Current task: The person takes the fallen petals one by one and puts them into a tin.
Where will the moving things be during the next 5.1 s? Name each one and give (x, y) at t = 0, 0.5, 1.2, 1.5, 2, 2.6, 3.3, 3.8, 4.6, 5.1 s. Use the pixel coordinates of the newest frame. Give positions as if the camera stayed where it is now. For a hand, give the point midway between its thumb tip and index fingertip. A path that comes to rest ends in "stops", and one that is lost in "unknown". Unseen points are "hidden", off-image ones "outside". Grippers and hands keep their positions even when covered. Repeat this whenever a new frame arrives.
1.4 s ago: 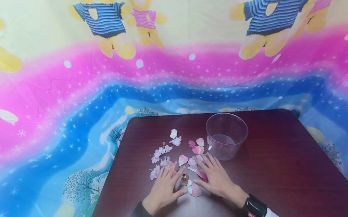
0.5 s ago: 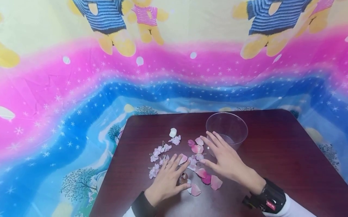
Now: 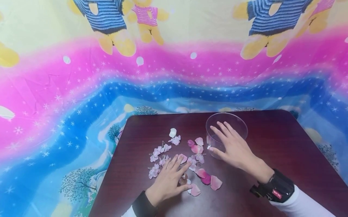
right hand: (211, 138) (224, 124) (235, 117) stops

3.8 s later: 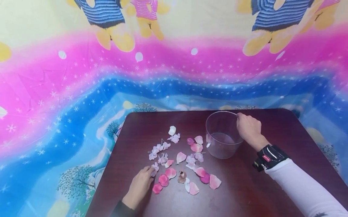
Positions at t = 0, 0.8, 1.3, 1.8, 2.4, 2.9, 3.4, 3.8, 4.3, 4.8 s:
pale pink blossom sprig: (155, 169) (155, 173) (156, 173) (159, 166) (166, 159) (176, 155) (187, 153) (197, 148) (207, 137) (217, 129)
left hand: (153, 175) (152, 176) (151, 175) (154, 169) (161, 161) (170, 157) (182, 154) (193, 149) (205, 137) (213, 129)

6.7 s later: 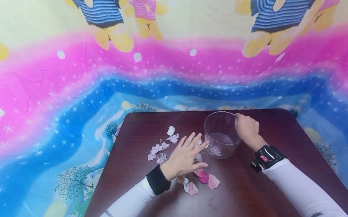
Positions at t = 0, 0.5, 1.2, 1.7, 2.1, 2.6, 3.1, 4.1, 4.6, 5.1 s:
pale pink blossom sprig: (152, 154) (152, 154) (152, 154) (152, 154) (152, 154) (152, 154) (153, 153) (151, 154) (153, 146) (159, 140)
left hand: (209, 153) (200, 156) (184, 152) (171, 152) (160, 151) (151, 153) (151, 157) (145, 157) (147, 150) (153, 144)

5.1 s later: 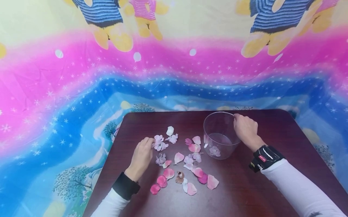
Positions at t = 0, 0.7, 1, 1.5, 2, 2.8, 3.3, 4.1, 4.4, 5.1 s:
pale pink blossom sprig: (159, 140) (173, 131) (182, 127) (196, 123) (211, 124) (209, 134) (208, 139) stops
left hand: (153, 144) (169, 136) (178, 131) (191, 126) (205, 127) (222, 128) (219, 129) (200, 130) (193, 133) (183, 141)

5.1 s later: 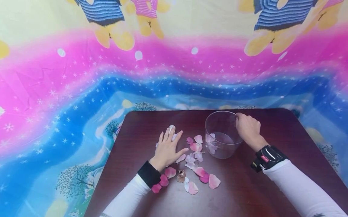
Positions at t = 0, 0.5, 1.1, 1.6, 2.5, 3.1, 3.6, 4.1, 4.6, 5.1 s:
pale pink blossom sprig: hidden hidden (164, 157) (164, 157) (161, 159) (158, 155) (158, 147) (160, 143) (163, 138) (173, 131)
left hand: (185, 140) (172, 143) (164, 149) (163, 157) (156, 160) (155, 156) (155, 149) (158, 143) (161, 138) (172, 131)

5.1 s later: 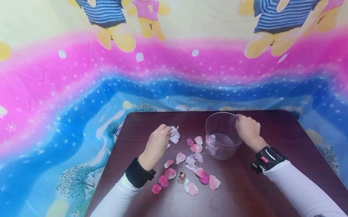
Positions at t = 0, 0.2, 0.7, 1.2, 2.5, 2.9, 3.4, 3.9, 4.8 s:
pale pink blossom sprig: (173, 132) (179, 131) (192, 128) (207, 127) (226, 153) stops
left hand: (173, 132) (177, 131) (189, 128) (204, 127) unknown

